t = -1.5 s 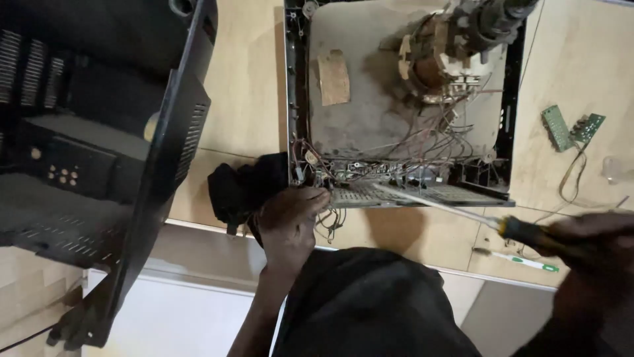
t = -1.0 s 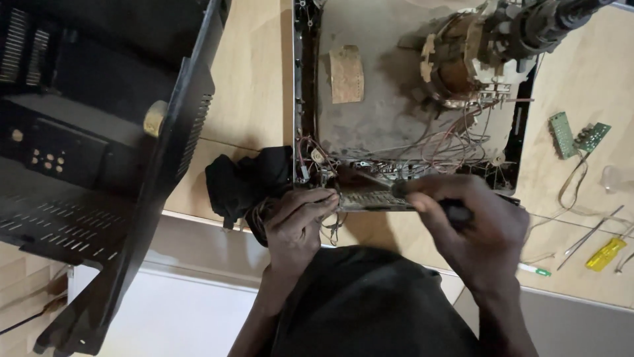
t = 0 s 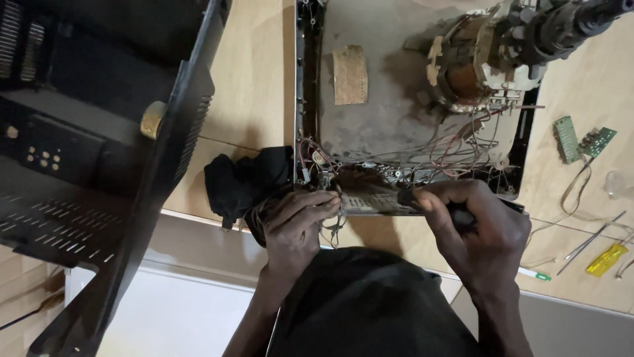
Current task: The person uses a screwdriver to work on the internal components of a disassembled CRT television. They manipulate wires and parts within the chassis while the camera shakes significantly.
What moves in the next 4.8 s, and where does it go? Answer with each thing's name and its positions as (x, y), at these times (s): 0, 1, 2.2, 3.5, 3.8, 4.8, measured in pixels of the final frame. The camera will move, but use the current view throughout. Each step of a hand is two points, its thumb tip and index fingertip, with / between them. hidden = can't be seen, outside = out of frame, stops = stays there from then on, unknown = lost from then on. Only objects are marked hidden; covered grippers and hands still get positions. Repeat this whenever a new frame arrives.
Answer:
long screwdriver with black and yellow handle: (407, 196) (349, 187) (364, 198) (357, 190) (369, 186) (365, 193)
left hand: (333, 203)/(339, 205) (320, 196)/(324, 191) (352, 195)/(367, 159) (376, 202)/(368, 164) (363, 189)/(382, 163) (368, 216)/(362, 162)
right hand: (424, 194)/(433, 197) (373, 213)/(376, 202) (377, 221)/(354, 192) (373, 245)/(365, 186) (372, 212)/(375, 189) (351, 222)/(359, 183)

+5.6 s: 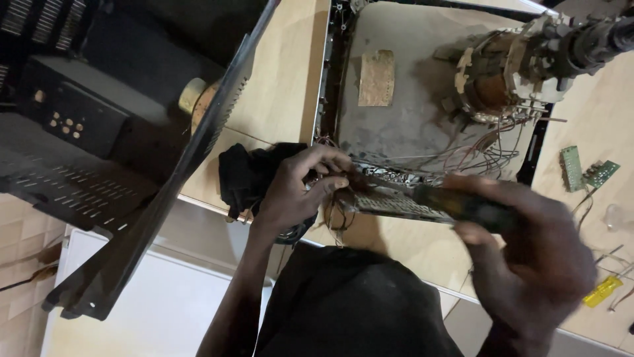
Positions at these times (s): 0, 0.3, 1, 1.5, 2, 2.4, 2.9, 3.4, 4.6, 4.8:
long screwdriver with black and yellow handle: (426, 194) (513, 204) outside outside (611, 262) (530, 224) (518, 227) (526, 230) (516, 234) (518, 237)
left hand: (344, 180)/(348, 163) (341, 179)/(343, 155) (525, 293)/(536, 288) (503, 283)/(522, 273) (361, 201)/(367, 195) (325, 174)/(332, 174) (329, 189)/(343, 181) (353, 182)/(365, 174) (359, 167)/(351, 179) (363, 163)/(356, 182)
right hand: (457, 221)/(494, 186) (626, 229)/(610, 198) outside outside (626, 275)/outside (619, 227)/(608, 227) (600, 225)/(583, 225) (605, 231)/(590, 232) (609, 241)/(589, 242) (613, 247)/(592, 244)

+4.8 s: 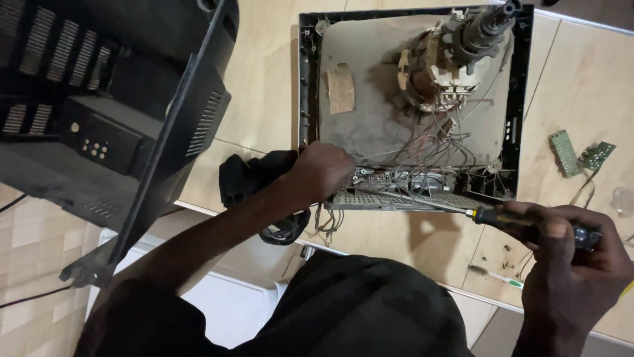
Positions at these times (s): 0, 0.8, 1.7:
long screwdriver with black and yellow handle: (475, 213) (489, 223) (484, 229)
left hand: (342, 161)/(335, 179) (345, 167)/(332, 180) (346, 178)/(334, 182)
right hand: (557, 212)/(546, 214) (579, 232)/(563, 232) (572, 242)/(561, 241)

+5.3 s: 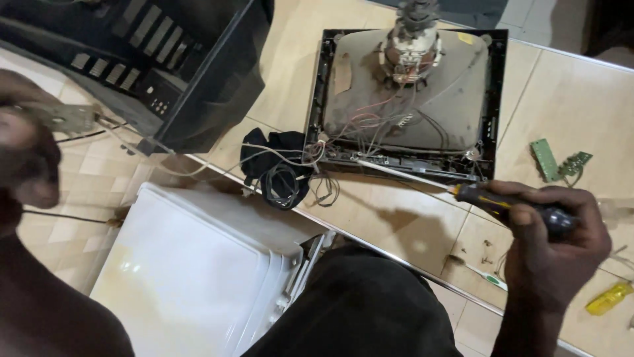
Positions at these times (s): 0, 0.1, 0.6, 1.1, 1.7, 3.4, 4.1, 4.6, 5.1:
long screwdriver with black and yellow handle: (458, 190) (439, 187) (420, 186) (400, 164) (337, 140) outside outside outside outside
small circuit board with long wires: (65, 119) (81, 132) hidden hidden hidden hidden hidden hidden hidden
left hand: (34, 182)/(57, 127) (58, 158)/(73, 127) (240, 133)/(246, 119) (297, 161)/(302, 161) (262, 141)/(276, 147) unknown
right hand: (518, 202)/(531, 199) (499, 192)/(509, 192) (422, 138)/(434, 135) (344, 137)/(338, 113) (312, 145)/(307, 141) (593, 351)/(591, 335) (607, 349)/(600, 337) (629, 352)/(619, 340) outside/(626, 351)

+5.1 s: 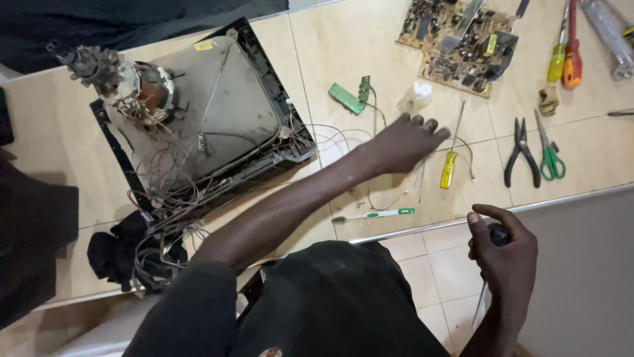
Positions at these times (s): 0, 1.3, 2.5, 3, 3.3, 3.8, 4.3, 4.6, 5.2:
long screwdriver with black and yellow handle: (488, 273) hidden hidden hidden hidden (73, 215) (89, 211) (85, 210) (68, 217)
left hand: (418, 153)/(443, 135) (155, 286)/(172, 284) (156, 240)/(156, 241) (158, 242)/(149, 239) (176, 238)/(155, 221) (169, 233)/(154, 213) (168, 230)/(150, 212) (171, 233)/(153, 214) (175, 236)/(156, 213)
right hand: (472, 215)/(469, 211) (376, 122)/(381, 116) unknown

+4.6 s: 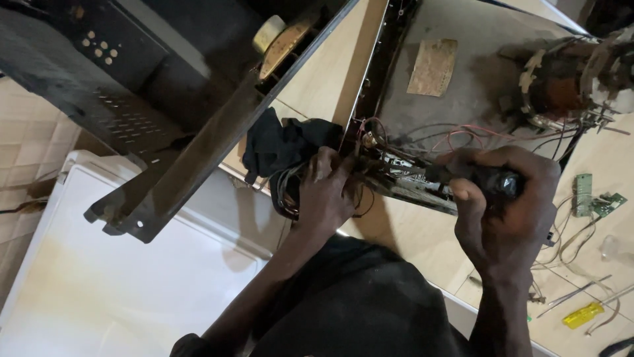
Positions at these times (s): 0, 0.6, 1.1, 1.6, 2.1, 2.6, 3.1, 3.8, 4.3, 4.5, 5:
long screwdriver with black and yellow handle: (436, 174) (428, 173) (408, 177) (421, 182) (418, 163) (433, 173) (429, 167) (438, 167) (434, 167) (435, 166) (403, 171)
left hand: (353, 180)/(358, 151) (351, 182)/(359, 151) (357, 179)/(358, 165) (408, 182)/(426, 161) (413, 188)/(421, 130) (443, 204)/(420, 162) (411, 191)/(422, 132) (398, 177)/(435, 151) (417, 186)/(444, 150) (415, 175)/(438, 138) (419, 182)/(427, 147)
right hand: (461, 173)/(494, 159) (439, 182)/(467, 159) (446, 196)/(412, 199) (445, 209)/(418, 238) (424, 178)/(453, 153) (419, 209)/(448, 162) (415, 213)/(452, 155) (442, 193)/(467, 148) (446, 192)/(459, 156) (469, 211)/(441, 180) (393, 197)/(428, 158)

